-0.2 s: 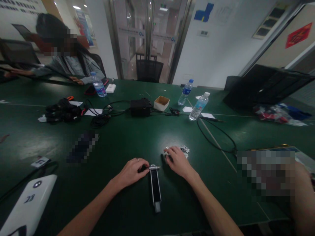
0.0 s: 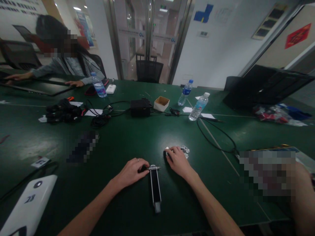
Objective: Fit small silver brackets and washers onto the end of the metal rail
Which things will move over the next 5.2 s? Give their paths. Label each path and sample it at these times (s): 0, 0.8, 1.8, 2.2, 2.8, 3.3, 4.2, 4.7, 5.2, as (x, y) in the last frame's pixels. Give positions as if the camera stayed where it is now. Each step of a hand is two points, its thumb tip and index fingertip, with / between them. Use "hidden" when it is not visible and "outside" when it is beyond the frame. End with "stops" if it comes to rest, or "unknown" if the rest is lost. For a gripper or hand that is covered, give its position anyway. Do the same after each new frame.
small silver washer: hidden (171, 157) (150, 166) (148, 167) (144, 168) (146, 168) (147, 167) hidden hidden
left hand: (147, 172)/(149, 168) (148, 171)/(149, 167) (147, 168)/(148, 165) (144, 168)/(145, 169) (141, 169)/(141, 171) (143, 170)/(143, 171) (145, 167)/(147, 168) (145, 166)/(147, 167) (148, 168)/(147, 169)
right hand: (168, 156)/(164, 151) (173, 157)/(171, 157) (155, 166)/(154, 166) (154, 167)/(153, 168) (162, 168)/(161, 170) stops

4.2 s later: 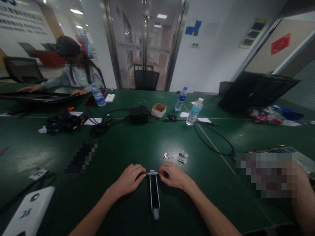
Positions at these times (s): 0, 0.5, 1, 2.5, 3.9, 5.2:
small silver washer: hidden hidden hidden (169, 157) (170, 166) (150, 175)
right hand: (162, 175)/(162, 178) (162, 175)/(163, 178) (161, 175)/(162, 179) (171, 159)/(169, 157) (173, 163)/(173, 164) (153, 181)/(155, 184)

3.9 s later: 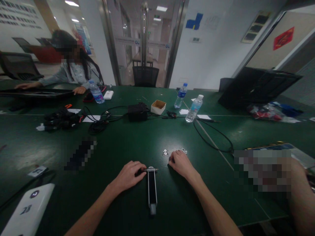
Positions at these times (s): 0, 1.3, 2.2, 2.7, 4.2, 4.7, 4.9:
small silver washer: (169, 163) (149, 171) (149, 173) (144, 170) hidden hidden hidden
left hand: (144, 173)/(146, 171) (147, 174)/(150, 175) (147, 176)/(149, 177) (141, 171)/(143, 168) (143, 173)/(146, 168) stops
right hand: (172, 160)/(172, 160) (152, 177)/(154, 181) (149, 176)/(152, 171) (161, 167)/(162, 168) (169, 156)/(165, 150) (168, 157)/(168, 157) (165, 158)/(165, 159)

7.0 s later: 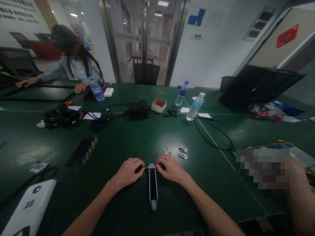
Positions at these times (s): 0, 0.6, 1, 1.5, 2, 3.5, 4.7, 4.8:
right hand: (157, 165)/(158, 168) (158, 165)/(158, 168) (157, 165)/(157, 168) (157, 166)/(157, 168) (157, 166)/(157, 168) (165, 156)/(162, 154) stops

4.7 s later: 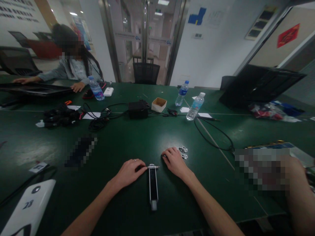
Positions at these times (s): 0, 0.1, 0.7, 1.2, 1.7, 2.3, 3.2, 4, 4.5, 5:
flat silver washer: hidden hidden hidden (164, 156) (158, 164) (158, 166) stops
right hand: (164, 157)/(162, 156) (164, 157)/(161, 155) (164, 157)/(164, 157) (165, 156)/(164, 156) (161, 164)/(161, 165) (160, 168)/(159, 168) stops

